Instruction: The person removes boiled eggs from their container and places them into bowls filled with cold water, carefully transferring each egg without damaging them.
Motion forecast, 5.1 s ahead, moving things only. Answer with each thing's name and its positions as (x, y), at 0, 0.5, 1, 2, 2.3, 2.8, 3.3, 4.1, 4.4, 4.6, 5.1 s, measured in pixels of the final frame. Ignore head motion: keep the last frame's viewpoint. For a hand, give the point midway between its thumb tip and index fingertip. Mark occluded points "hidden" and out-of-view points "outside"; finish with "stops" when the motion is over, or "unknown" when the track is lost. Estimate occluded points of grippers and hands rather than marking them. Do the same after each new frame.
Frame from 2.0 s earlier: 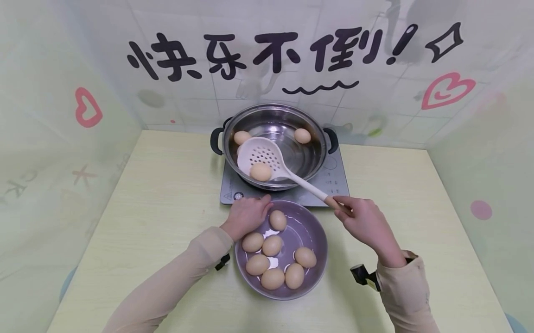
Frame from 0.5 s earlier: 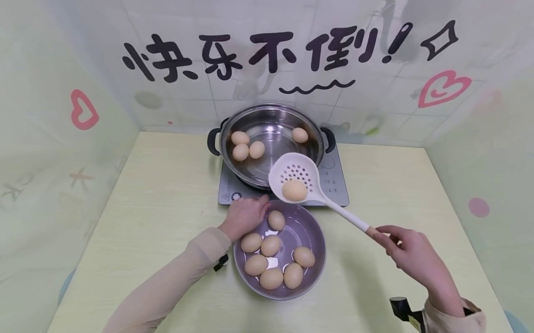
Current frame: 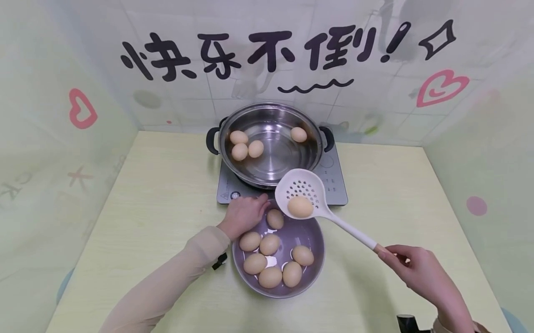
white slotted spoon: (323, 211) (323, 225) (320, 228) (320, 225) (318, 218) (300, 161) (292, 143) (284, 154) (280, 163) (278, 166) (280, 171)
brown egg: (300, 207) (298, 225) (296, 232) (282, 251) stops
brown egg: (256, 149) (256, 149) (256, 149) (256, 149) (256, 149) (256, 149) (256, 149) (250, 158) (245, 167) (247, 170) (253, 173)
right hand: (371, 255) (373, 263) (369, 264) (371, 262) (369, 255) (344, 206) (328, 185) (321, 189) (319, 196) (318, 199) (319, 203)

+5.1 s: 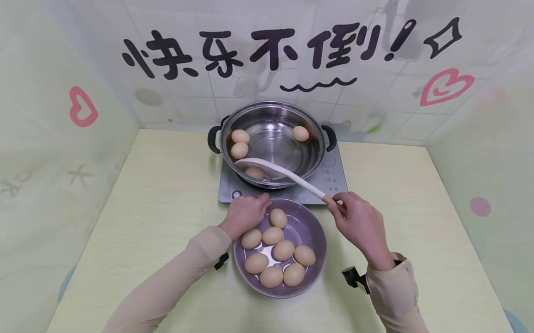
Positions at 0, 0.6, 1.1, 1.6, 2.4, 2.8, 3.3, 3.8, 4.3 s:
white slotted spoon: (282, 170) (283, 168) (281, 170) (288, 171) (315, 183) (335, 203) (344, 226) (342, 232) (340, 231)
brown egg: (255, 172) (254, 170) (255, 167) (258, 163) (284, 174) (301, 192) (308, 219) (302, 240) (299, 230)
right hand: (322, 203) (325, 204) (323, 207) (329, 210) (359, 228) (383, 254) (400, 279) (401, 282) (398, 279)

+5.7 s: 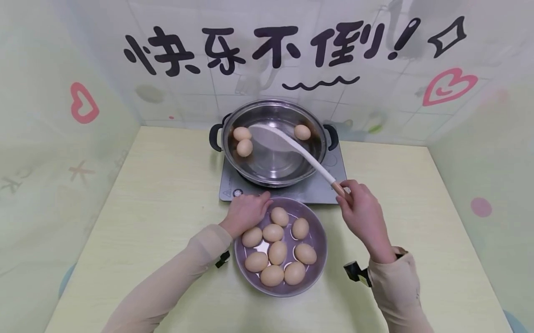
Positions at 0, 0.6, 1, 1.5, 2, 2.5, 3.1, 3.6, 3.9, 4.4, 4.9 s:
white slotted spoon: (295, 146) (280, 146) (272, 153) (272, 163) (274, 165) (281, 167) (288, 170) (308, 179) (318, 188) (328, 219) (330, 234)
brown egg: (244, 147) (242, 149) (241, 157) (245, 164) (249, 166) (255, 165) (265, 166) (283, 173) (290, 184) (302, 219) (304, 237)
right hand: (332, 192) (316, 188) (310, 194) (311, 202) (313, 206) (321, 212) (331, 214) (353, 222) (367, 231) (389, 261) (392, 271)

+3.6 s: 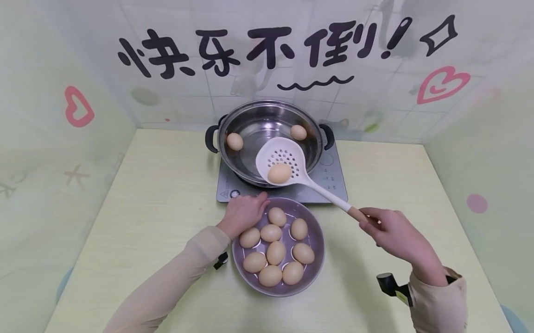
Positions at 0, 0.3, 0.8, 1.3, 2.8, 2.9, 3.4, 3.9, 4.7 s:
white slotted spoon: (304, 179) (313, 187) (324, 218) (326, 233) (322, 220) (319, 211) (329, 125) (319, 124) (318, 144)
brown egg: (279, 173) (287, 184) (299, 219) (301, 237) (288, 247) stops
brown egg: (299, 132) (299, 132) (299, 132) (299, 132) (299, 132) (299, 132) (299, 132) (299, 132) (302, 150)
right hand: (349, 220) (363, 229) (385, 259) (389, 268) (390, 256) (390, 250) (375, 179) (356, 163) (358, 176)

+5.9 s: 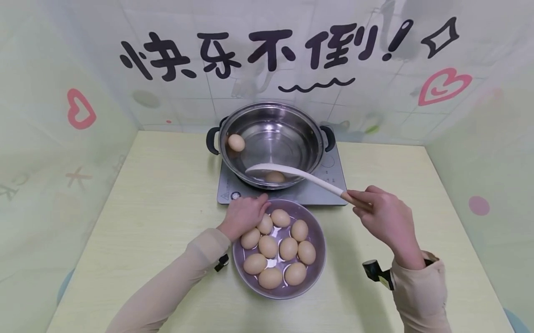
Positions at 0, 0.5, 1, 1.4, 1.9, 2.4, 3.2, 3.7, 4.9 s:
white slotted spoon: (296, 172) (292, 171) (290, 171) (288, 171) (292, 173) (308, 182) (323, 223) (320, 220) (317, 185)
brown egg: (275, 178) (268, 176) (263, 174) (259, 172) (261, 170) (277, 177) (291, 225) (290, 228) (281, 235)
right hand: (342, 199) (338, 200) (335, 201) (329, 203) (331, 207) (357, 219) (381, 263) (376, 260) (368, 232)

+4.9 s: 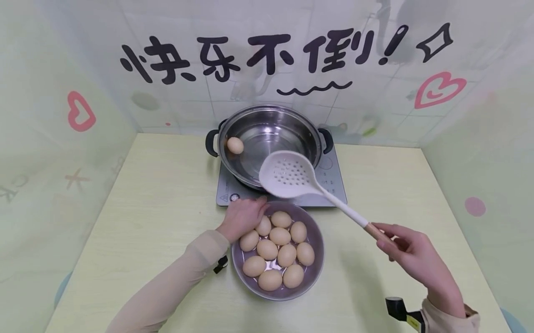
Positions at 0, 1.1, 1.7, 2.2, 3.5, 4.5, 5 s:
white slotted spoon: (315, 187) (282, 139) (267, 147) (266, 161) (276, 171) (312, 191) (324, 215)
brown egg: (235, 145) (235, 145) (235, 151) (239, 164) (253, 174) (290, 188) (295, 215)
right hand: (365, 233) (311, 179) (298, 183) (301, 195) (320, 207) (363, 231) (381, 259)

